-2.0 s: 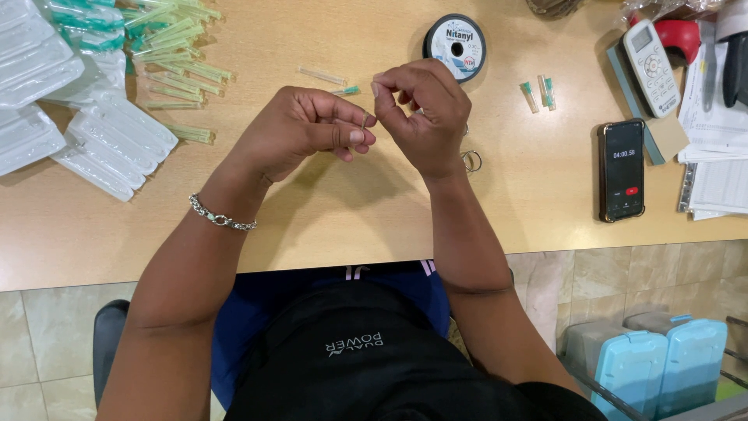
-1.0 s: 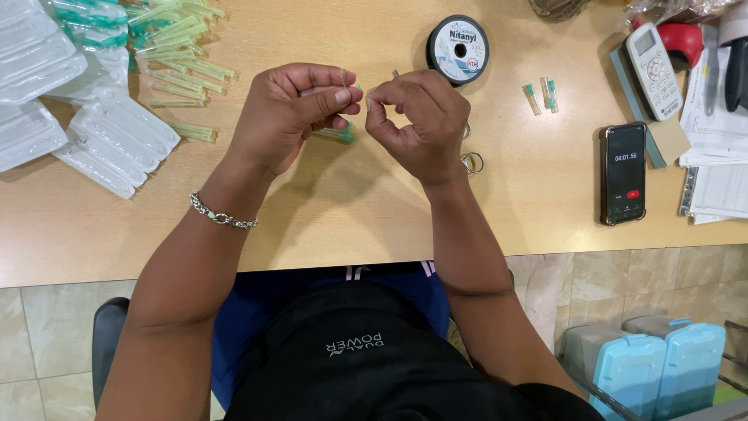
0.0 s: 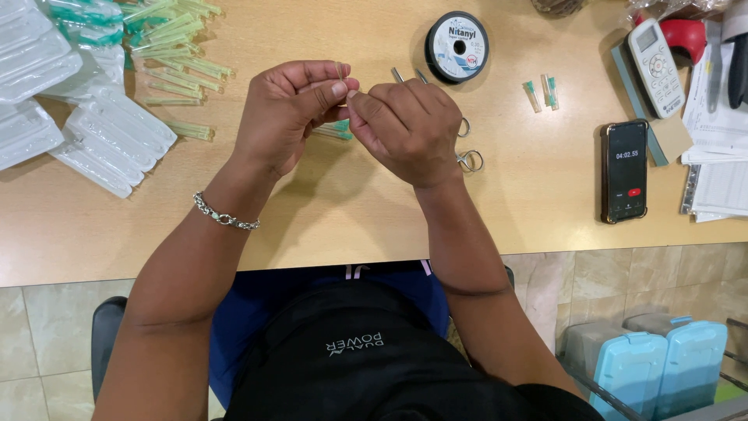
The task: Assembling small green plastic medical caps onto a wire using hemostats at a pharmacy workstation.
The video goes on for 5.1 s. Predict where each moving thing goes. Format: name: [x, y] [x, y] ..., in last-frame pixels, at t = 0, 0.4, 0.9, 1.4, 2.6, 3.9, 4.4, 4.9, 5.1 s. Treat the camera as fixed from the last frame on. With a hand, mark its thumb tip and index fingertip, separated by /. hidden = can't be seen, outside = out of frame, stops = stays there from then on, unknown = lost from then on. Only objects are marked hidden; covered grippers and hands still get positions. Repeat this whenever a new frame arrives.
clear plastic needle cap: [325, 75] [325, 75] [325, 75] [325, 75] [325, 75] [325, 75] [325, 75] [327, 64] [340, 72]
thin bare metal needle: [342, 74] [338, 71] [361, 123] hidden [361, 91] hidden hidden hidden hidden
left hand: [346, 87]/[345, 73] [347, 88]/[342, 74] [358, 137]/[340, 96] [352, 131]/[338, 87] [349, 98]/[327, 52] [342, 111]/[329, 74] [306, 67]/[306, 50] [310, 64]/[319, 65] [317, 77]/[347, 66]
right hand: [354, 91]/[358, 101] [353, 101]/[360, 110] [354, 137]/[342, 98] [355, 123]/[348, 122] [343, 129]/[357, 58] [352, 104]/[345, 104] [386, 75]/[379, 79] [380, 75]/[373, 78] [389, 71]/[380, 76]

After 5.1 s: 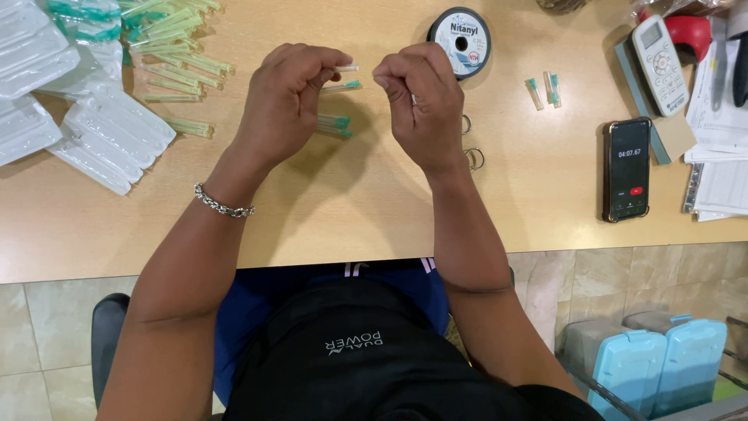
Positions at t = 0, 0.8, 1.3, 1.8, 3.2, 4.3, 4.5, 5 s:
clear plastic needle cap: [338, 69] [346, 77] [347, 77] [348, 76] [346, 82] [347, 103] stops
thin bare metal needle: hidden [367, 76] [366, 78] [364, 75] [361, 79] [355, 104] stops
left hand: [315, 74]/[346, 63] [321, 82]/[357, 70] [330, 80]/[357, 68] [327, 79]/[354, 68] [343, 82]/[362, 91] [351, 101]/[351, 117] stops
right hand: [388, 68]/[379, 73] [385, 67]/[377, 71] [377, 69]/[372, 70] [367, 76]/[368, 64] [359, 102]/[364, 59] [352, 108]/[352, 92] stops

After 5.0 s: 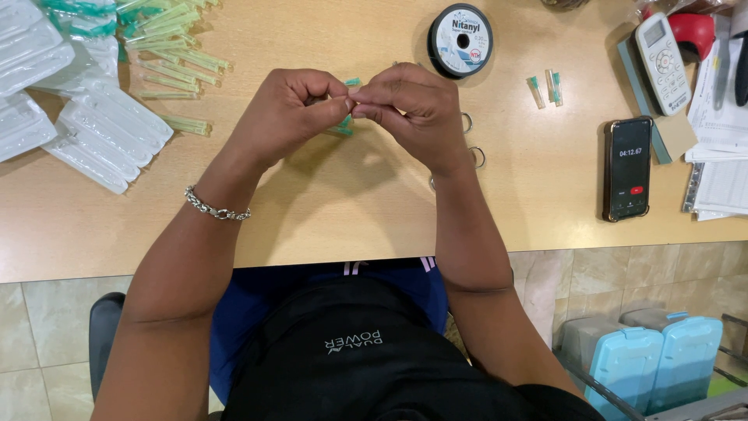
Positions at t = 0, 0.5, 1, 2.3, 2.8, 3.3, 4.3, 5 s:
black Nitanyl line spool: [460, 40] [460, 40] [460, 40] [460, 40] [460, 40] [465, 32] [365, 50] [398, 53]
clear plastic needle cap: [350, 100] [351, 99] [345, 89] hidden hidden [302, 78] stops
thin bare metal needle: [357, 99] [357, 97] [351, 85] hidden hidden hidden hidden hidden
left hand: [350, 104]/[351, 117] [354, 98]/[363, 118] [346, 94]/[358, 106] [327, 80]/[332, 76] [303, 69]/[309, 59] [315, 71]/[308, 56] [339, 86]/[344, 84] [312, 62]/[327, 71]
right hand: [351, 108]/[353, 95] [355, 100]/[360, 88] [350, 89]/[355, 83] [350, 73]/[352, 74] [367, 78]/[367, 66] [438, 50]/outside [348, 102]/[411, 8] [404, 65]/[435, 9]

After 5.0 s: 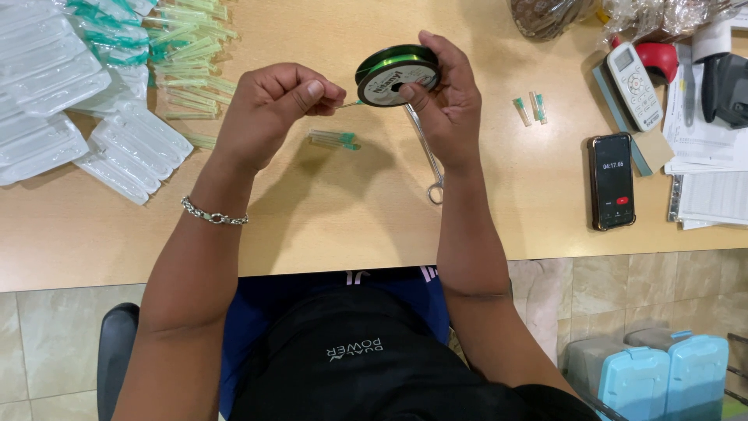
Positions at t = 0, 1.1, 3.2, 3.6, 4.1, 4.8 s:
black Nitanyl line spool: [397, 76] [503, 42] [437, 135] [444, 131] [455, 55] [451, 63]
left hand: [323, 84]/[336, 93] [297, 73]/[308, 86] [174, 50]/outside [431, 91]/[425, 86] [392, 48]/[394, 50] [381, 49]/[382, 56]
right hand: [402, 87]/[428, 40] [514, 48]/[541, 22] [429, 94]/[422, 98] [436, 90]/[431, 97] [467, 40]/[468, 29] [465, 100]/[465, 92]

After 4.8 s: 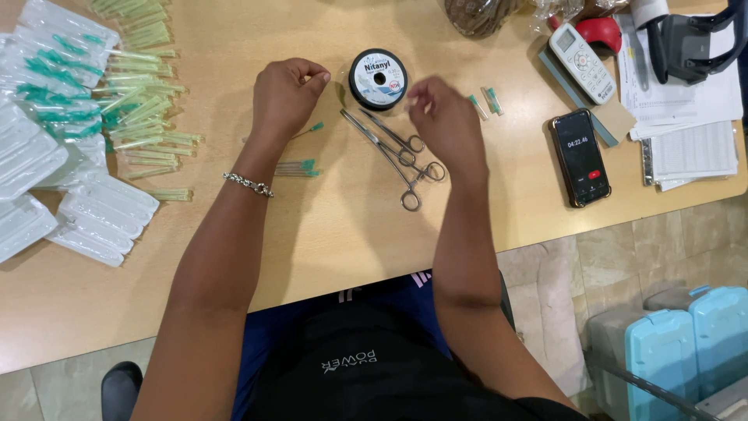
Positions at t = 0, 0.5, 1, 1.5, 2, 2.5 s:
small steel scissors: [395, 138] [420, 128] [394, 125] [368, 111] [408, 138] [411, 152]
left hand: [325, 73]/[328, 80] [323, 72]/[327, 78] [323, 72]/[327, 79] [322, 69]/[324, 79] [316, 93]/[322, 97] [302, 127]/[303, 137]
right hand: [412, 107]/[412, 99] [443, 146]/[436, 131] [388, 134]/[393, 149] [363, 126]/[362, 131] [435, 144]/[419, 134] [299, 132]/[300, 124]

